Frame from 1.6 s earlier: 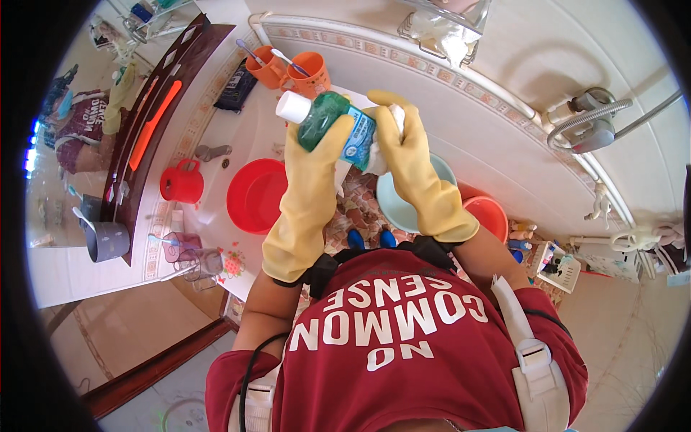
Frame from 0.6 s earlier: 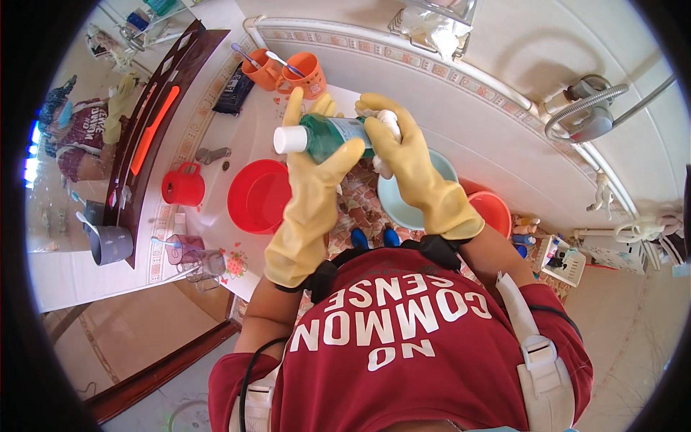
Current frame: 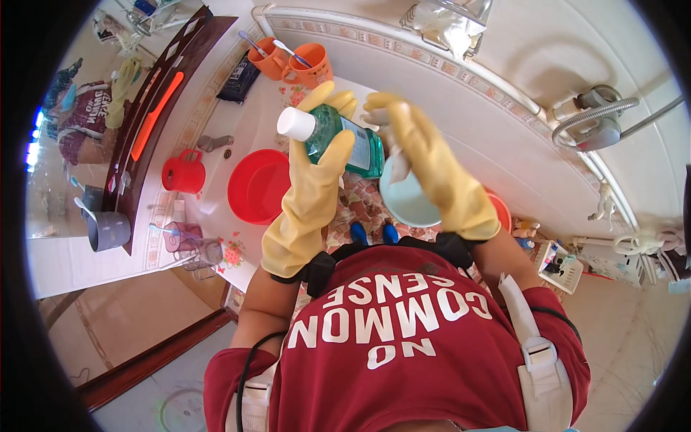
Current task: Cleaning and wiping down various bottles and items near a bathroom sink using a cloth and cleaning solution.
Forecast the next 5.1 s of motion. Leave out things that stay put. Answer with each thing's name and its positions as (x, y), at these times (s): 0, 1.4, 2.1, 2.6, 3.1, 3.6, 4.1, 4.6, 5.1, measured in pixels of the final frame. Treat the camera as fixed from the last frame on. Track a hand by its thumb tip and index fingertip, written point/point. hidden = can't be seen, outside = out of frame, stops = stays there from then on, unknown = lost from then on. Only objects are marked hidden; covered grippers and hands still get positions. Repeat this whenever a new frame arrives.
green mouthwash bottle: (339, 140) outside outside stops
white cleaning cloth: (396, 157) (409, 135) (358, 43) outside outside outside outside outside outside
left hand: (353, 135)/(329, 91) outside outside outside outside outside outside outside outside
right hand: (401, 109)/(379, 103) (407, 106)/(390, 111) (339, 50)/(355, 8) outside outside outside outside outside outside

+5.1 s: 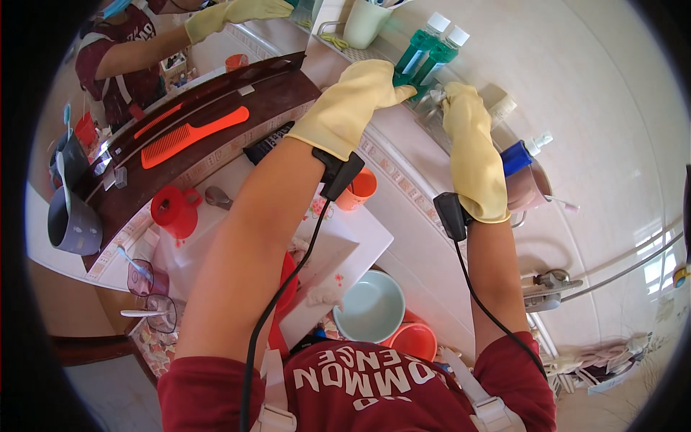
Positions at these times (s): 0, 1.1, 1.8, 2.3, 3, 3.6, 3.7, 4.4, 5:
green mouthwash bottle: (436, 62) (401, 39) (413, 39) stops
white cleaning cloth: (443, 99) (436, 116) (434, 115) (415, 101) (398, 88) (399, 90) (401, 91) (402, 93) (411, 94)
left hand: (411, 95)/(385, 80) (402, 58)/(374, 32) (448, 112)/(432, 117) (410, 74)/(414, 68) (418, 80)/(420, 79) (416, 88)/(411, 78) (416, 88)/(411, 77) (421, 88)/(418, 80) (408, 88)/(415, 85)
right hand: (451, 106)/(448, 101) (439, 133)/(443, 131) (441, 129)/(453, 118) (431, 170)/(436, 139) (425, 171)/(433, 139) stops

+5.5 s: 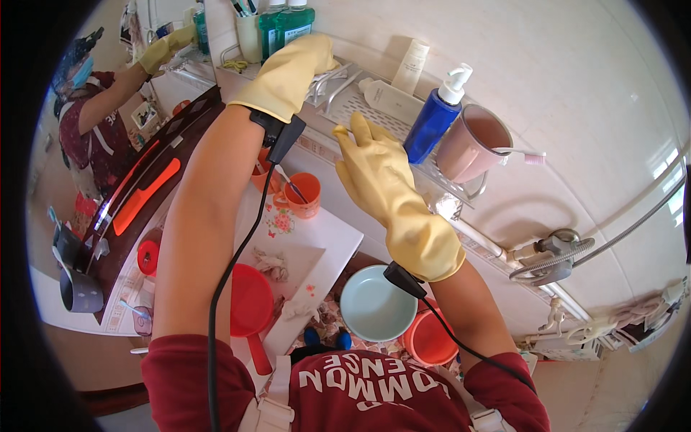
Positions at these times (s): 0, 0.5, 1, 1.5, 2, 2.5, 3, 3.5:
white cleaning cloth: (327, 79) (307, 86) (294, 84) (332, 159) (343, 105) (365, 158) (374, 98) (372, 98)
left hand: (325, 59)/(323, 57) (298, 84)/(306, 87) (273, 73)/(284, 69) (332, 163)/(342, 157) (317, 111)/(310, 80) (323, 114)/(314, 93) (327, 109)/(319, 100) (329, 110)/(319, 96)
right hand: (348, 160)/(344, 130) (347, 162)/(352, 146) (346, 160)/(352, 146) (334, 172)/(337, 152) (350, 102)/(360, 97) (348, 106)/(354, 105) (352, 116)/(352, 107) (364, 125)/(354, 109)

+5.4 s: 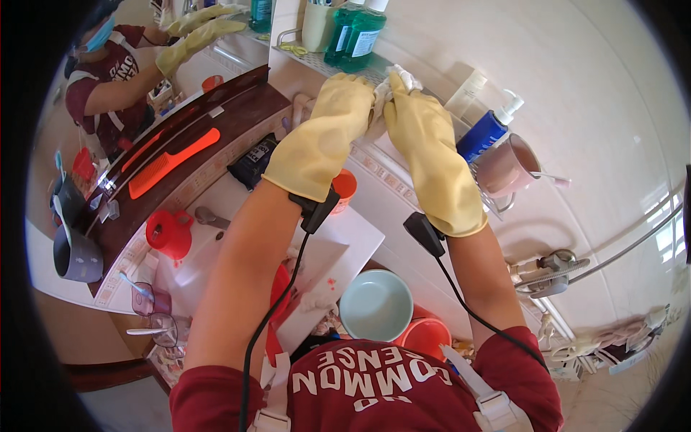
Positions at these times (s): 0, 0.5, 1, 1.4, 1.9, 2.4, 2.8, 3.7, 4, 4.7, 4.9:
white cleaning cloth: (393, 89) (382, 89) (381, 124) (395, 98) (386, 103) (391, 109) (383, 108) (373, 120) (380, 120) (387, 117) (387, 126)
left hand: (364, 106)/(368, 96) (372, 111)/(368, 100) (367, 108)/(366, 98) (372, 107)/(370, 98) (345, 104)/(356, 83) (405, 115)/(401, 105) (406, 99)/(399, 88) (397, 101)/(380, 91) (408, 97)/(403, 93) (402, 100)/(407, 90) (380, 104)/(394, 93)
right hand: (399, 100)/(400, 87) (386, 88)/(394, 88) (379, 144)/(390, 149) (413, 105)/(417, 96) (426, 196)/(432, 170) (446, 221)/(456, 190) (456, 240)/(462, 214) (461, 249)/(467, 224) (457, 254)/(463, 230) (453, 254)/(456, 231) (450, 255)/(451, 232)

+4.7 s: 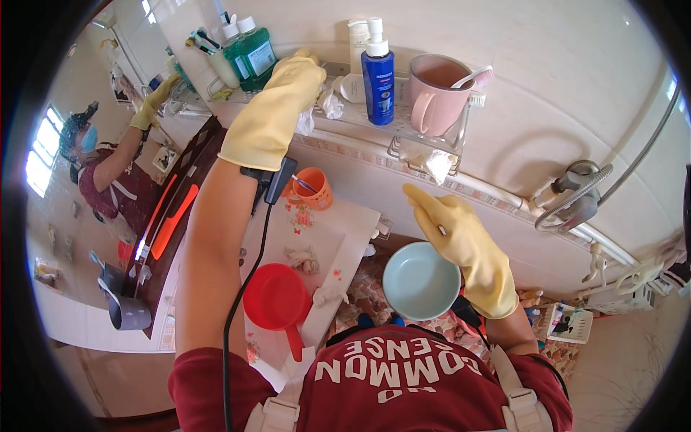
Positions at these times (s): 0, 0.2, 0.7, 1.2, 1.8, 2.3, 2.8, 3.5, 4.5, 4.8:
white cleaning cloth: (323, 106) (325, 114) (382, 189) (390, 198) (407, 190) (392, 209) (416, 181) (411, 183) (413, 194) (403, 228)
blue pump bottle: (378, 84) (378, 84) (378, 84) (383, 80) (343, 172) (358, 216) (381, 221) (389, 228) (370, 232) (369, 229)
left hand: (317, 87)/(323, 74) (299, 102)/(308, 85) (368, 184)/(363, 170) (396, 77)/(372, 58) (369, 181)/(338, 157) (373, 225)/(347, 201) (400, 238)/(386, 205) (395, 248)/(393, 203) (390, 248)/(376, 214) (388, 246)/(377, 206)
right hand: (422, 213)/(412, 188) (416, 216)/(404, 191) (370, 214)/(373, 176) (384, 216)/(394, 182) (396, 205)/(407, 169) (379, 226)/(377, 196) (400, 194)/(401, 183) (397, 202)/(396, 196) (397, 198)/(392, 188) (392, 231)/(385, 212)

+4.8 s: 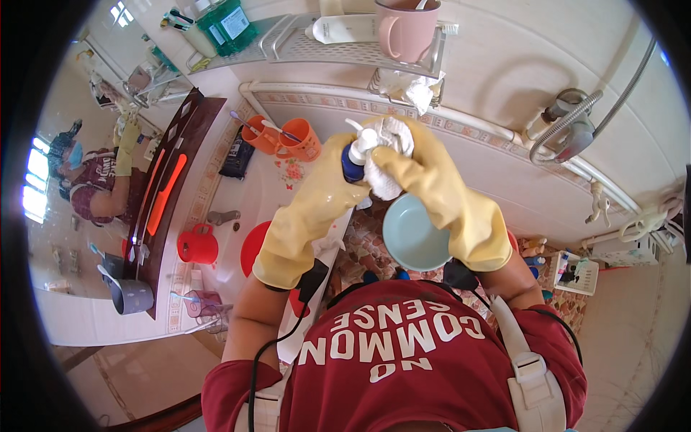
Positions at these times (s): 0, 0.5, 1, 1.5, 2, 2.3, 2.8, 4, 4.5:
white cleaning cloth: (389, 153) (391, 151) (404, 168) (397, 179) (397, 143) (390, 186) (379, 143) (359, 159) (358, 144)
blue pump bottle: (355, 160) (364, 178) (365, 185) (364, 187) (351, 164) (335, 152) (349, 164) (312, 140) (218, 23)
left hand: (377, 177)/(362, 139) (374, 191)/(374, 155) (373, 199)/(374, 162) (373, 202)/(376, 174) (365, 176)/(365, 148) (348, 160)/(346, 130) (363, 176)/(366, 142) (316, 129)/(324, 113) (232, 6)/outside
right hand: (374, 151)/(366, 135) (387, 164)/(366, 142) (406, 192)/(376, 164) (408, 178)/(371, 170) (400, 163)/(377, 121) (408, 198)/(373, 190) (373, 161)/(365, 124) (358, 173)/(344, 135) (354, 158)/(350, 128)

